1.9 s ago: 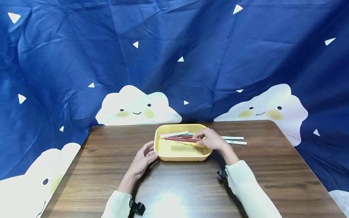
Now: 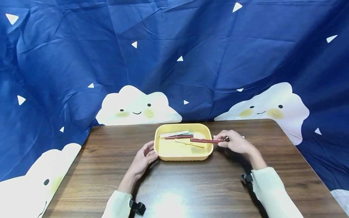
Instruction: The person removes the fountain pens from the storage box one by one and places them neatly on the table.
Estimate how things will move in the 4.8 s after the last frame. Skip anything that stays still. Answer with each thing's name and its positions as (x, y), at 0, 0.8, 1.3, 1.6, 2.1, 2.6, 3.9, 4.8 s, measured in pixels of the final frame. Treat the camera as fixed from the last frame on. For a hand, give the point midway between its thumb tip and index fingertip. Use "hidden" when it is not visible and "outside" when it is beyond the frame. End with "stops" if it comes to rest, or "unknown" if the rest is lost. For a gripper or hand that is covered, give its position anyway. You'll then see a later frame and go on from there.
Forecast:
dark red fountain pen: (208, 141) (219, 144) (226, 145) (229, 146) (233, 146) stops
right hand: (220, 143) (231, 144) (236, 145) (239, 146) (243, 146) (244, 148) (244, 141) (230, 136)

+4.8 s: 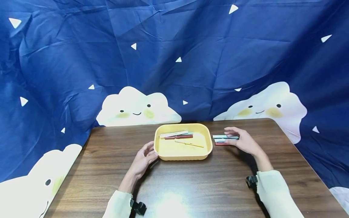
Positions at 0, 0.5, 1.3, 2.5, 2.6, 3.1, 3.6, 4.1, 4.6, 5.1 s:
yellow fountain pen: (189, 143) (189, 143) (189, 143) (189, 143) (189, 143) (184, 142) (184, 141) (182, 139) (187, 138) (191, 137)
right hand: (229, 135) (218, 131) (201, 134) (188, 141) (189, 141) (189, 143) (188, 142) (187, 141) (191, 140) (195, 138)

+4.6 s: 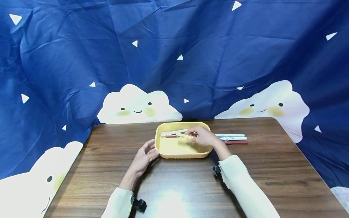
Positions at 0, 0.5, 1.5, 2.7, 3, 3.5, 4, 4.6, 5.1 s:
yellow fountain pen: (189, 137) (193, 136) (207, 132) (225, 137) (228, 142) stops
right hand: (191, 139) (196, 136) (212, 133) (232, 139) (234, 143) (233, 145) (233, 146) (233, 146) (230, 144)

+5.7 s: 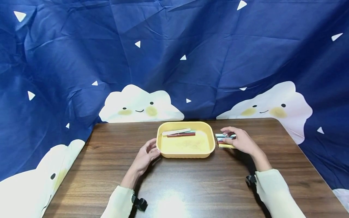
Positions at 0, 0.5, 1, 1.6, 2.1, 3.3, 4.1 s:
right hand: (226, 135) (217, 129) (207, 128) (196, 128) (193, 129) (191, 136) (192, 133)

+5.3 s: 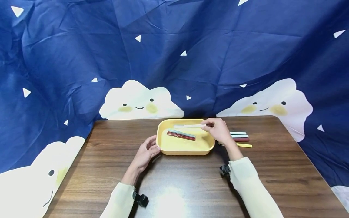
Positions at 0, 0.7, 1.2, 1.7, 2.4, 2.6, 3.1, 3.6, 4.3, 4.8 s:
white fountain pen: (190, 126) (199, 128) (207, 129) (216, 131) (222, 134) (224, 135) (228, 136) (233, 141) (237, 145) (237, 145)
right hand: (205, 126) (214, 127) (224, 130) (233, 131) (239, 135) (241, 136) (246, 138) (250, 141) (253, 145) (252, 145)

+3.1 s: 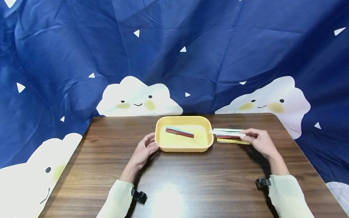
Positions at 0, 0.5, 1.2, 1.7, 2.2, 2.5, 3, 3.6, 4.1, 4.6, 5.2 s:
white fountain pen: (227, 133) (232, 138) (236, 142) (236, 142) (236, 146) stops
right hand: (245, 135) (249, 139) (251, 143) (250, 142) (252, 141) (251, 139) (248, 134) (238, 133) (232, 127) (222, 125) (208, 127)

